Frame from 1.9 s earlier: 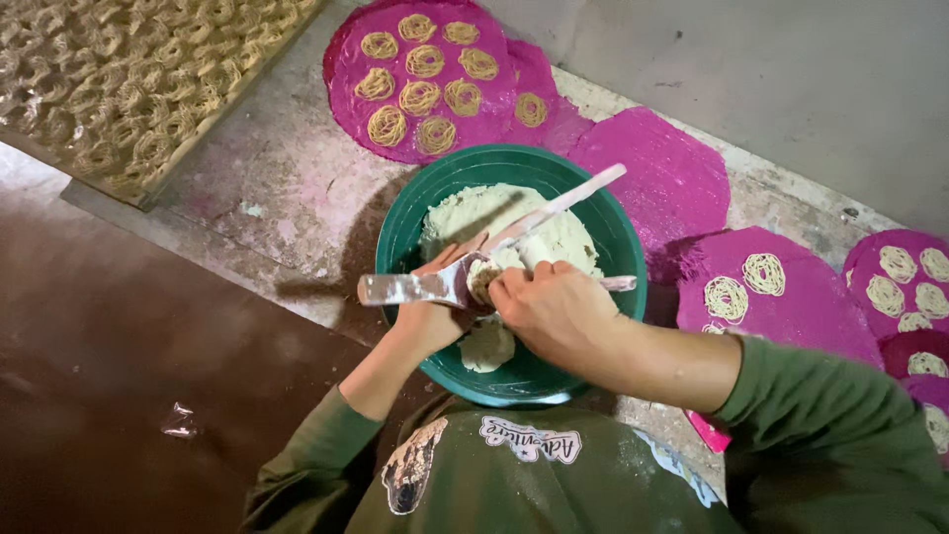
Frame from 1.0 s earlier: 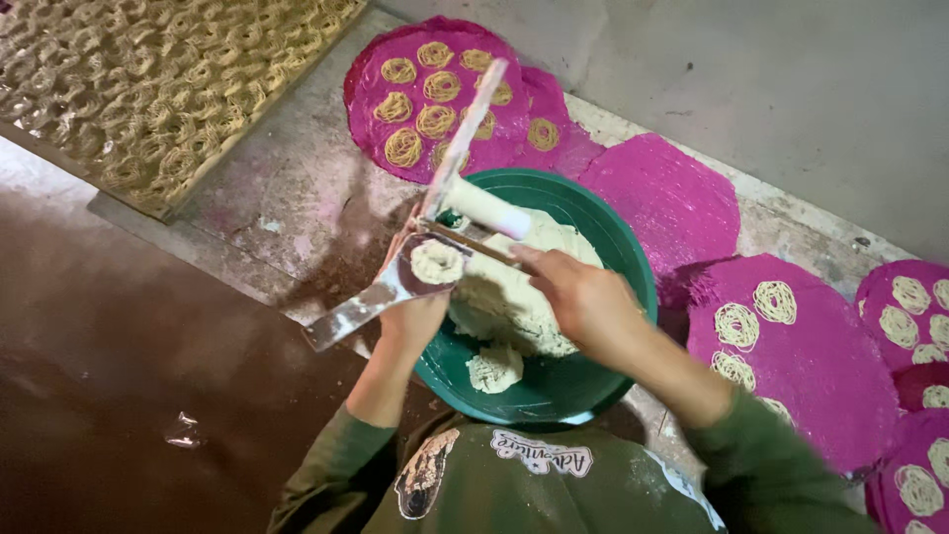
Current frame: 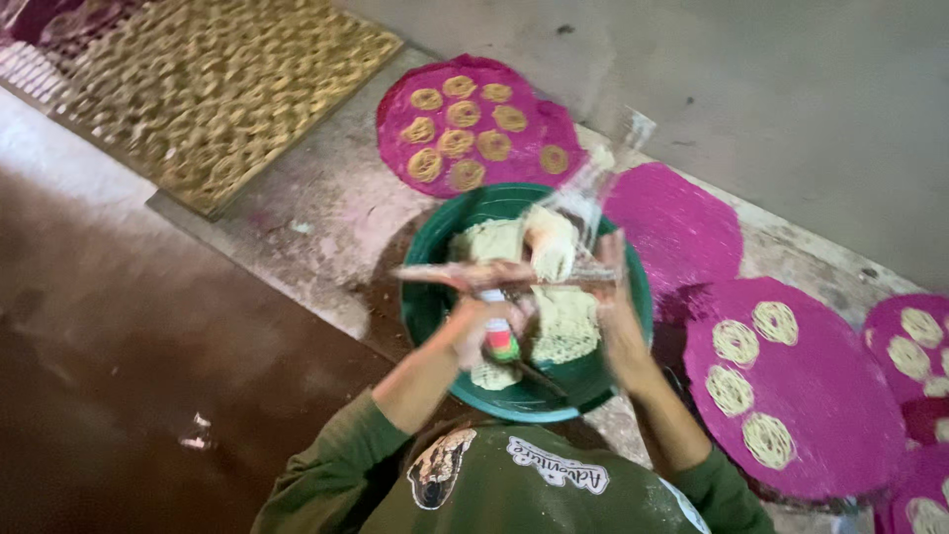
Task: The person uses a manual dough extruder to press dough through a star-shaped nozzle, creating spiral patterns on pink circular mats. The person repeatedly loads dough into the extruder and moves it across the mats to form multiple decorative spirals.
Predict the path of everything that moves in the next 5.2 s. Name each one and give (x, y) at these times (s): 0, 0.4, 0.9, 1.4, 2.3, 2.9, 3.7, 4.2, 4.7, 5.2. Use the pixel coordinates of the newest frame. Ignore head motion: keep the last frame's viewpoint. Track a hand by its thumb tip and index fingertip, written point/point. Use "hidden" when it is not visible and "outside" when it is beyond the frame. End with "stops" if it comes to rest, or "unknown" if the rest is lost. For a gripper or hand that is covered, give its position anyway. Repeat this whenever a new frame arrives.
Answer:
manual dough extruder: (534, 267) (650, 414) (794, 443) outside outside outside (831, 434) (773, 371) (773, 368) (775, 351)
pink round mat with dough spirals: (793, 386) (793, 386) (793, 386) (769, 396) (733, 417) (763, 392) (813, 406) stops
left hand: (516, 320)/(531, 284) (619, 421)/(628, 380) (770, 476)/(790, 441) (730, 311)/(712, 294) (665, 438)/(649, 421) (722, 447)/(715, 427) (754, 301)/(809, 320) (691, 274)/(710, 293) (691, 273)/(709, 291) (701, 307)/(720, 333)
right hand: (595, 303)/(617, 237) (753, 457)/(760, 446) outside/(785, 472) outside outside outside (888, 475)/(823, 508) (827, 407)/(806, 443) (822, 400)/(808, 433) (833, 391)/(805, 386)

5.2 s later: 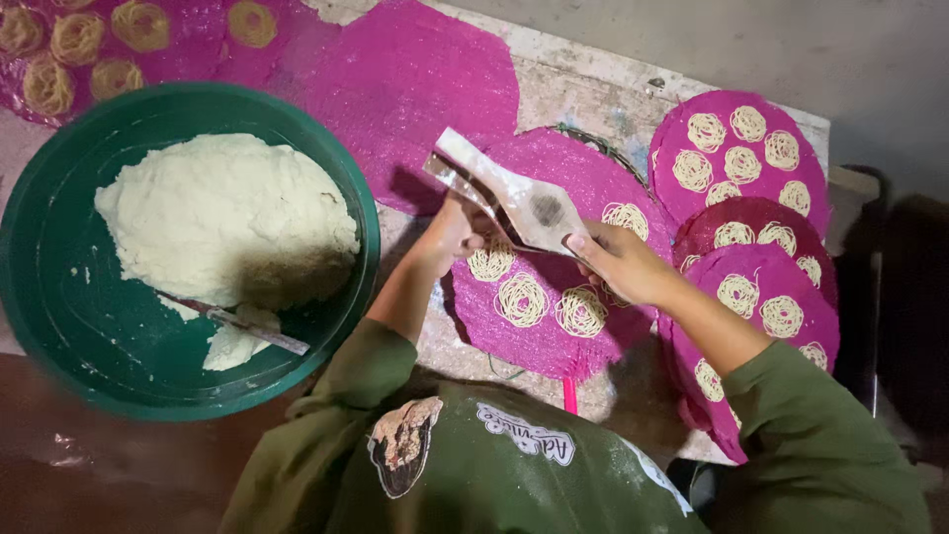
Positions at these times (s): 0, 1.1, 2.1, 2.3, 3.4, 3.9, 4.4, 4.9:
manual dough extruder: (526, 208) (596, 254) (608, 217) (620, 211) (510, 153) (523, 143) (540, 125) (430, 295)
left hand: (460, 175)/(494, 195) (512, 150)/(529, 182) (547, 184)/(555, 201) (552, 208)/(557, 195) (402, 75)/(433, 102) (416, 72)/(455, 78) (489, 144)/(474, 117) (448, 327)/(470, 296)
right hand: (573, 239)/(564, 235) (639, 276)/(635, 306) (650, 258)/(640, 259) (656, 255)/(646, 248) (551, 178)/(557, 192) (568, 168)/(576, 181) (580, 165)/(579, 177) (516, 366)/(533, 308)

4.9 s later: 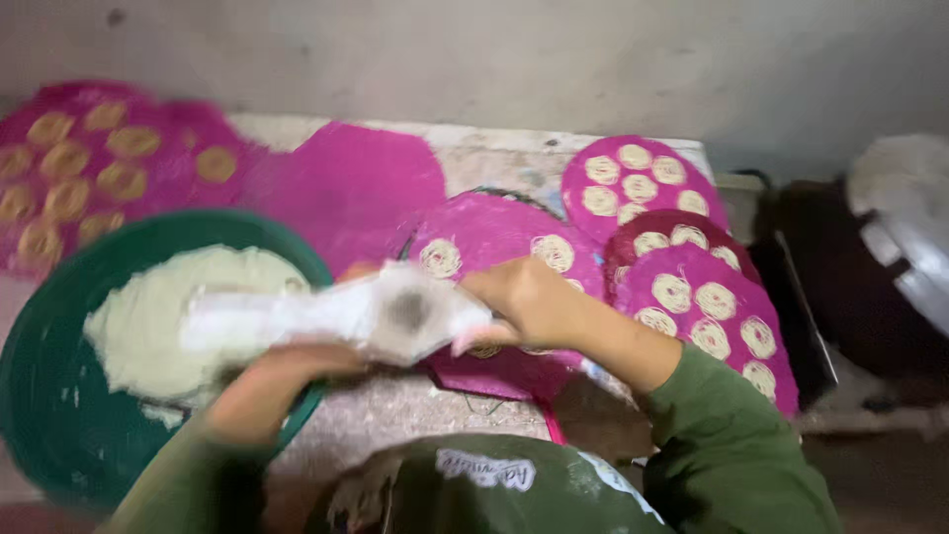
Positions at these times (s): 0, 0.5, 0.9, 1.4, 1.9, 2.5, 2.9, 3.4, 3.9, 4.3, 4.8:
manual dough extruder: (385, 314) (253, 475) (154, 409) (66, 402) (60, 413) (37, 397) (129, 383) (96, 363) (35, 342) (106, 345) (59, 356)
flat dough spatula: (230, 400) (230, 400) (230, 400) (220, 393) (249, 388) (266, 422) (228, 345) (133, 343) (156, 319) (242, 338) (137, 357)
left hand: (409, 344)/(422, 315) (240, 477)/(278, 435) (193, 469)/(208, 423) (105, 399)/(60, 378) (103, 401)/(48, 376) (75, 388)/(20, 359) (166, 393)/(126, 346) (124, 372)/(78, 328) (77, 354)/(17, 333) (83, 351)/(50, 320) (95, 385)/(64, 332)
right hand: (464, 350)/(469, 304) (333, 486)/(329, 477) (241, 323)/(216, 320) (272, 398)/(270, 390) (293, 390)/(271, 378) (288, 402)/(254, 397) (215, 343)/(225, 345) (124, 365)/(61, 355) (172, 356)/(132, 330) (188, 347)/(193, 346) (89, 359)/(78, 341)

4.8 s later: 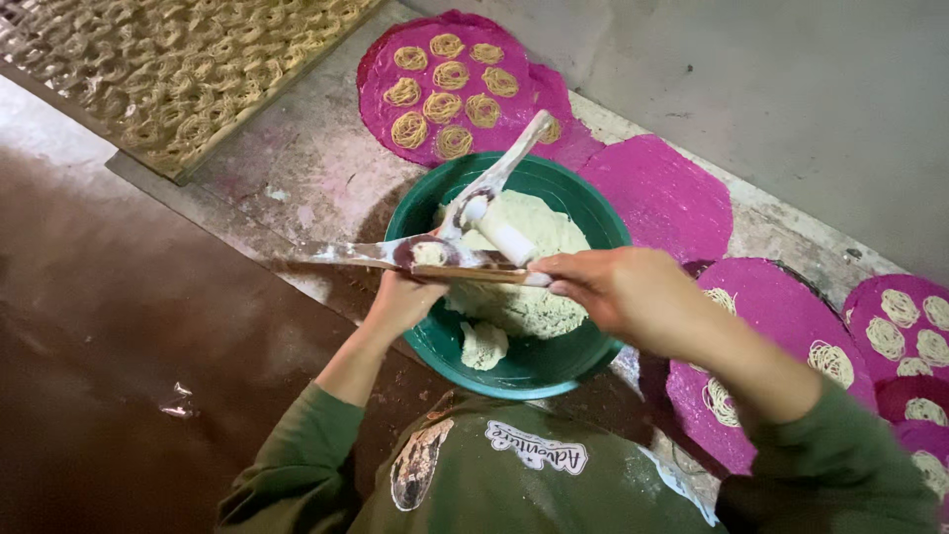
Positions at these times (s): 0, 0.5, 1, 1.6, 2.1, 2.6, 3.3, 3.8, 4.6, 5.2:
manual dough extruder: (439, 246) (447, 269) (622, 328) (740, 452) (845, 461) (927, 496) (832, 455) (789, 417) (768, 404) (747, 385)
flat dough spatula: (477, 274) (501, 278) (476, 332) stops
pink round mat with dough spirals: (771, 363) (771, 363) (771, 363) (771, 363) (764, 386) (735, 375) (761, 384) (792, 391) stops
left hand: (449, 281)/(448, 230) (444, 279)/(440, 249) (568, 372)/(580, 336) (715, 488)/(747, 469) (799, 405)/(820, 383) (664, 304)/(665, 282) (689, 386)/(662, 334) (707, 285)/(736, 316) (687, 285)/(715, 312) (677, 342)/(690, 345)
right hand: (554, 288)/(537, 266) (550, 303)/(519, 283) (754, 314)/(717, 229) (768, 493)/(782, 456) outside/(832, 501) outside (875, 523)/(789, 502) (847, 464)/(804, 503) (814, 450)/(799, 487) (798, 439)/(772, 421)

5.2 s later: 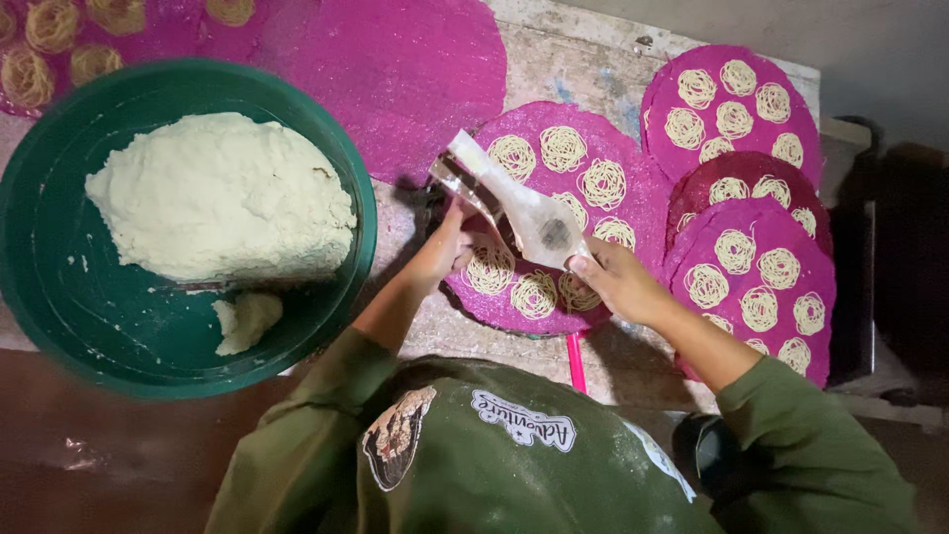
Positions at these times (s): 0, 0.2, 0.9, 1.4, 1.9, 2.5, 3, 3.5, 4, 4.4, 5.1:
manual dough extruder: (529, 223) (553, 206) (531, 189) (529, 183) (547, 165) (585, 143) (609, 166) (629, 177) (708, 262) (763, 351) (784, 329)
pink round mat: (397, 82) (397, 82) (397, 82) (397, 82) (397, 82) (397, 82) (397, 82) (397, 82) (397, 82) (406, 81) (580, 116)
left hand: (458, 204)/(483, 199) (460, 253)/(459, 209) (424, 79)/(456, 111) (422, 84)/(453, 112) (475, 109)/(511, 129) (474, 200)/(488, 178) (462, 212)/(471, 192) (429, 208)/(442, 176) (495, 74)/(482, 61) (494, 126)/(461, 66) (559, 192)/(577, 180)
right hand: (574, 260)/(565, 247) (590, 250)/(579, 259) (577, 212)/(576, 239) (573, 202)/(575, 237) (590, 196)/(586, 186) (617, 187)/(608, 209) (646, 213)/(617, 221) (666, 227)/(620, 242) (723, 314)/(684, 270) (745, 405)/(707, 375) (776, 380)/(752, 338)

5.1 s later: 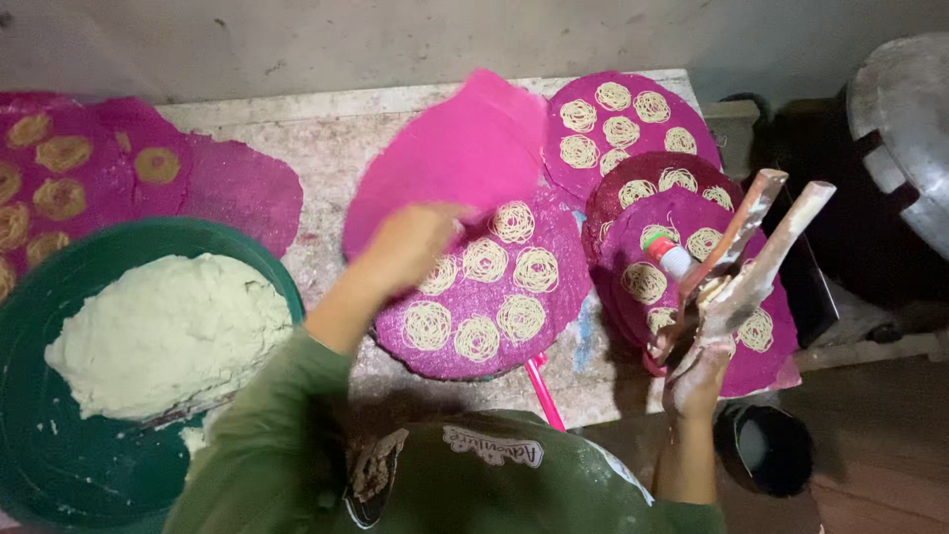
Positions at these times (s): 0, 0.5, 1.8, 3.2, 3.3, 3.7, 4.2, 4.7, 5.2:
manual dough extruder: (719, 294) (667, 294) (448, 284) (202, 491) (184, 514) (97, 419) (91, 355) (33, 396) outside
flat dough spatula: (185, 412) (185, 412) (185, 412) (185, 412) (185, 412) (185, 412) (185, 412) (213, 388) (232, 371)
pink round mat: (445, 166) (473, 265) (468, 238) stops
left hand: (455, 232)/(471, 218) (510, 331)/(509, 287) (333, 239)/(362, 257) (269, 505)/(311, 469) (228, 518)/(272, 479) (57, 459)/(106, 422) (122, 376)/(121, 363) (73, 377)/outside (41, 395)/outside
right hand: (727, 344)/(699, 311) (684, 348)/(640, 334) (497, 289)/(506, 290) (265, 474)/(279, 409) (241, 477)/(283, 439) (209, 349)/(199, 314) (55, 364)/outside (41, 413)/outside (281, 364)/(281, 356)

